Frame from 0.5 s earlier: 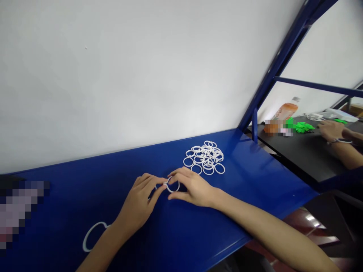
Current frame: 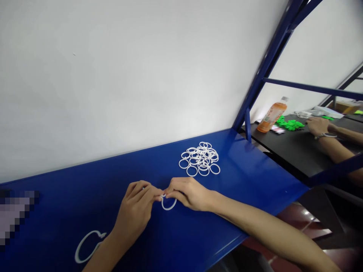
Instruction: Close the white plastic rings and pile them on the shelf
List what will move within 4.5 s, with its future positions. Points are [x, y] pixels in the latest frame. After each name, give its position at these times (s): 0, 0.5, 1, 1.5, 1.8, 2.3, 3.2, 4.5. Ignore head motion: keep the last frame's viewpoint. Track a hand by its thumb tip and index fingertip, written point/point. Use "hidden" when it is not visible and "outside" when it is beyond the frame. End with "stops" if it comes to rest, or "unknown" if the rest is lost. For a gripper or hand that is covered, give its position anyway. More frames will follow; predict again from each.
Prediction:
white plastic snap ring: [168, 202] [182, 163] [203, 150] hidden hidden hidden hidden hidden
white plastic snap ring: [146, 195] [146, 195] [146, 195] [147, 195] [158, 192] [167, 200] [167, 187] [208, 149]
white plastic snap ring: [89, 246] [89, 246] [89, 246] [89, 246] [89, 246] [89, 246] [89, 246] [92, 239]
left hand: [155, 192]/[161, 197] [151, 188]/[154, 177] [138, 193]/[142, 183] [146, 198]/[145, 185] [156, 195]/[157, 185] [160, 193]/[161, 193] [163, 192]/[161, 196] [97, 223]/[99, 220]
right hand: [168, 196]/[165, 199] [184, 163]/[183, 163] [201, 148]/[200, 148] [197, 148]/[195, 149] [169, 187]/[167, 180] [165, 193]/[165, 194] [168, 187]/[167, 182] [206, 145]/[205, 147]

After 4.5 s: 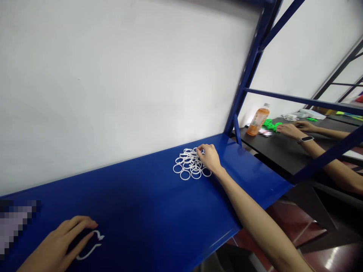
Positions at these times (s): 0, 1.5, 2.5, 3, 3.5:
white plastic snap ring: [90, 244] [162, 200] [161, 209] [196, 154] hidden
left hand: [95, 229]/[97, 227] [158, 199]/[157, 204] [160, 197]/[158, 205] [153, 191]/[151, 184] [153, 191]/[152, 184]
right hand: [198, 149]/[197, 151] [160, 200]/[163, 198] [158, 203]/[161, 202] [195, 152]/[195, 151] [181, 166]/[184, 151]

